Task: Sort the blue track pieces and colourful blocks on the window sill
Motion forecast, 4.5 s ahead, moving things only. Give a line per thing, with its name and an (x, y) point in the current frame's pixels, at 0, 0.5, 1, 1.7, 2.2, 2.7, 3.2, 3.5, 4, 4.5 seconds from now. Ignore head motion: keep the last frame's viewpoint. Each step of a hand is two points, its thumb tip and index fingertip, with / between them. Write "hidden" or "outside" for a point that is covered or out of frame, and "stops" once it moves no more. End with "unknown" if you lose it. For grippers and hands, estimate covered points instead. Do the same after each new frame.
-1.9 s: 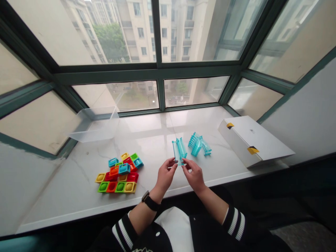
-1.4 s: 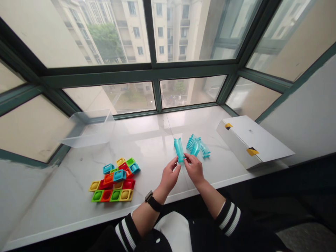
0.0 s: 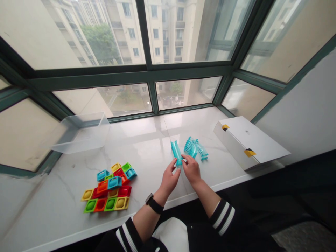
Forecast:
cluster of colourful blocks: (109, 188) (109, 188) (109, 188) (112, 191) (114, 189) (132, 186) (142, 188) (143, 191) (136, 198) (136, 198)
yellow square block: (121, 203) (121, 203) (121, 203) (123, 204) (126, 200) (150, 192) (162, 192) (163, 194) (163, 193) (165, 190)
green square block: (111, 204) (111, 204) (111, 204) (111, 205) (115, 202) (140, 196) (152, 196) (154, 197) (156, 196) (158, 196)
blue square block: (114, 183) (114, 183) (114, 183) (114, 184) (117, 181) (138, 178) (148, 181) (149, 187) (148, 189) (148, 189)
orange square block: (103, 186) (103, 186) (103, 186) (104, 186) (108, 184) (130, 181) (142, 182) (143, 185) hidden hidden
left hand: (181, 169)/(178, 159) (180, 171)/(176, 161) (181, 173)/(175, 160) (97, 190)/(97, 183) (106, 184)/(105, 176) (127, 182)/(126, 176) (137, 183)/(137, 177) (137, 186)/(138, 178) (156, 191)/(156, 179) (154, 189)/(156, 178)
right hand: (184, 160)/(180, 155) (184, 163)/(182, 156) (185, 166)/(183, 157) (186, 178)/(182, 175) (186, 178)/(183, 176) (186, 178)/(182, 176) (170, 195)/(165, 185) (167, 200)/(162, 196) (167, 200)/(164, 198) (168, 198)/(167, 197)

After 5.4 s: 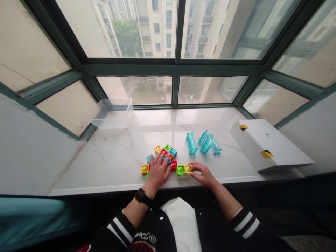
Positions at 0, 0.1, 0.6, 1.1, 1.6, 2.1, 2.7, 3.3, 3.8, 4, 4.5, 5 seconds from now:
yellow square block: (188, 169) (188, 169) (190, 164) (186, 168) (185, 166) (183, 169) (185, 166) (198, 159) stops
green square block: (181, 170) (180, 169) (164, 159) (159, 160) stops
left hand: (170, 166)/(171, 156) (175, 170)/(175, 157) (165, 163)/(163, 154) (162, 164)/(157, 151) (167, 169)/(164, 159) (181, 173)/(180, 162) (184, 173)/(179, 166) (177, 175)/(179, 171) (152, 164)/(154, 163) (153, 165)/(155, 164) (152, 163)/(153, 162) (161, 167)/(158, 154)
right hand: (190, 173)/(191, 173) (189, 173)/(190, 173) (191, 168)/(192, 168) (188, 171)/(189, 171) (188, 169)/(188, 167) (184, 173)/(183, 162) (184, 172)/(183, 159) (198, 164)/(197, 156) (196, 163)/(196, 154) (196, 163)/(196, 155) (196, 164)/(196, 154) (204, 164)/(206, 156)

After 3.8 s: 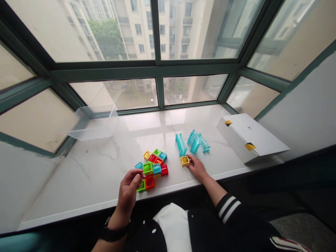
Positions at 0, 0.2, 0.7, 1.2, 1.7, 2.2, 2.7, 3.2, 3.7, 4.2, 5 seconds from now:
green square block: (148, 168) (148, 168) (148, 168) (148, 168) (147, 169) (145, 169) (141, 165) (142, 164) (168, 166) (173, 167) (193, 168)
left hand: (139, 175)/(141, 172) (140, 175)/(143, 173) (139, 173)/(140, 171) (150, 175)/(146, 162) (147, 173)/(145, 164) (146, 173)/(142, 165) (141, 169)/(136, 164) (140, 167)/(137, 160) (168, 171)/(165, 160) (170, 172)/(168, 162) (153, 175)/(153, 166)
right hand: (188, 164)/(186, 155) (187, 164)/(186, 155) (188, 165)/(187, 155) (195, 164)/(196, 156) (175, 174)/(171, 163) (164, 189)/(156, 173) (165, 188)/(156, 173) (166, 177)/(160, 167) (172, 173)/(170, 160) (175, 173)/(173, 160) (197, 173)/(193, 164)

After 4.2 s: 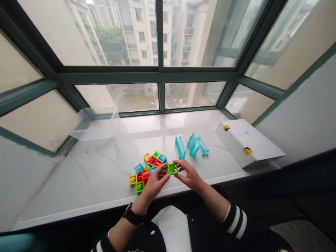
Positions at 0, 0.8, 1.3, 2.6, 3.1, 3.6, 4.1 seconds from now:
green square block: (172, 169) (192, 171) (188, 177) stops
blue square block: (153, 170) (153, 170) (153, 170) (153, 170) (154, 172) (155, 171) (166, 175)
orange square block: (146, 174) (146, 174) (146, 174) (146, 174) (148, 175) (148, 175) (156, 177)
left hand: (169, 174)/(168, 164) (152, 177)/(153, 168) (149, 177)/(150, 168) (149, 177)/(150, 169) (151, 177)/(153, 167) (151, 176)/(153, 167) (161, 181)/(162, 167)
right hand: (175, 175)/(173, 162) (196, 176)/(192, 167) (193, 181)/(187, 174) (192, 181)/(186, 173) (192, 171)/(189, 169) (182, 171)/(179, 170) (170, 180)/(165, 169)

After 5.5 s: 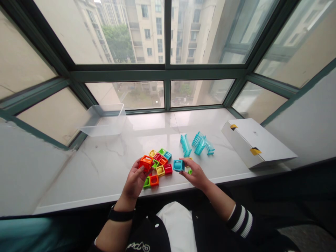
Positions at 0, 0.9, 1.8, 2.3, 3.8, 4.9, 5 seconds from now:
blue square block: (178, 166) (201, 159) (201, 162) (201, 161) hidden (201, 161) (201, 161)
orange square block: (146, 163) (146, 165) (153, 167) (152, 167) (160, 167) (171, 171) (172, 172)
left hand: (144, 165)/(144, 158) (147, 167)/(145, 160) (154, 169)/(150, 162) (154, 170)/(151, 162) (162, 170)/(156, 159) (171, 177)/(169, 165) (172, 177)/(169, 166)
right hand: (180, 171)/(179, 160) (203, 163)/(202, 153) (204, 165)/(198, 157) (203, 164)/(198, 156) (197, 164)/(193, 156) (176, 177)/(171, 164) (174, 178)/(170, 165)

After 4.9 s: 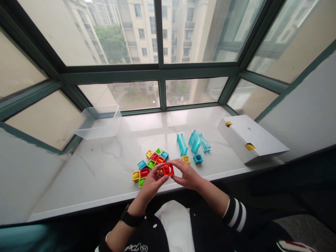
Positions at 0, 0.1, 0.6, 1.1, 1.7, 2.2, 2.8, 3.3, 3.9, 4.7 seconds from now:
orange square block: (167, 170) (168, 171) (174, 167) (213, 152) (213, 156) (210, 157) stops
left hand: (168, 176)/(166, 164) (169, 176)/(166, 166) (169, 177)/(166, 164) (154, 174)/(151, 164) (152, 178)/(153, 169) (152, 178)/(152, 169) (152, 178)/(153, 169) (152, 178)/(153, 169) (152, 178)/(152, 169) (137, 179)/(137, 172)
right hand: (173, 176)/(167, 163) (171, 177)/(166, 165) (176, 171)/(171, 162) (212, 155)/(216, 145) (214, 160)/(213, 151) (211, 160)/(210, 152) (211, 161)/(210, 152) (211, 160)/(210, 152) (218, 161)/(218, 150) (183, 165)/(178, 164)

